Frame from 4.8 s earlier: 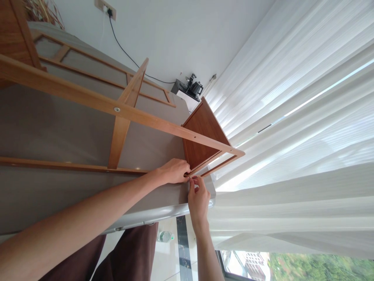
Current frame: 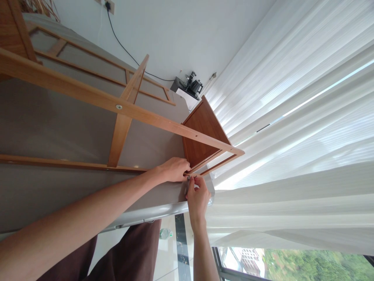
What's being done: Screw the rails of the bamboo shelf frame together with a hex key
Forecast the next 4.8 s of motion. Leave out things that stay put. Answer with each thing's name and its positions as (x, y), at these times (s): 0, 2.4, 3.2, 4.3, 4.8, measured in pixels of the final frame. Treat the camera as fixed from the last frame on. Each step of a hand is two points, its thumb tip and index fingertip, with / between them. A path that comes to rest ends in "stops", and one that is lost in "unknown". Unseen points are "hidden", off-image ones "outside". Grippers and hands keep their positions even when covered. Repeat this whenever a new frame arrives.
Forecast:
bamboo shelf unit with three panels: (125, 116) (129, 120) (139, 86) (134, 112) (137, 110)
left hand: (186, 176)/(182, 177) outside unknown
right hand: (193, 177)/(191, 181) (209, 122)/(213, 129) (221, 117)/(218, 124) (276, 94)/(270, 102) (243, 81)/(242, 86)

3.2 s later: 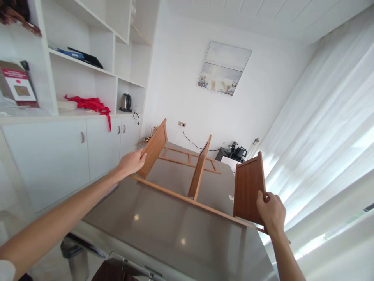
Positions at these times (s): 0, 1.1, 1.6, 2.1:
bamboo shelf unit with three panels: (199, 173) (196, 189) (197, 187) (198, 184)
right hand: (260, 192)/(260, 199) (302, 176)/(304, 181) (271, 162)/(274, 165) (259, 171)/(262, 169)

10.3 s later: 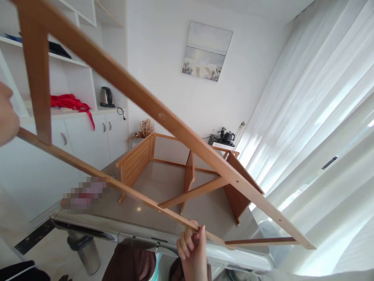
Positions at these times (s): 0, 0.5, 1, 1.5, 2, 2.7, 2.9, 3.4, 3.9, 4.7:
ladder-shaped bamboo side frame: (187, 194) (187, 175) (188, 160) (182, 159) (197, 145) (215, 194) (197, 202) (182, 204) (187, 199) (187, 198)

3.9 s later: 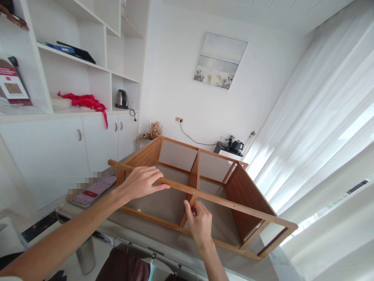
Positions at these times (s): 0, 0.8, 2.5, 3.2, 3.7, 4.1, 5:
small metal screw: hidden hidden hidden hidden (112, 168) (111, 160) (182, 214)
left hand: (166, 186)/(158, 181) (129, 187)/(119, 177) unknown
right hand: (187, 202)/(191, 214) (181, 216)/(187, 213) (183, 211)/(185, 212) (181, 210)/(186, 221) (183, 211)/(186, 223) (180, 210)/(185, 221) (181, 213)/(185, 213)

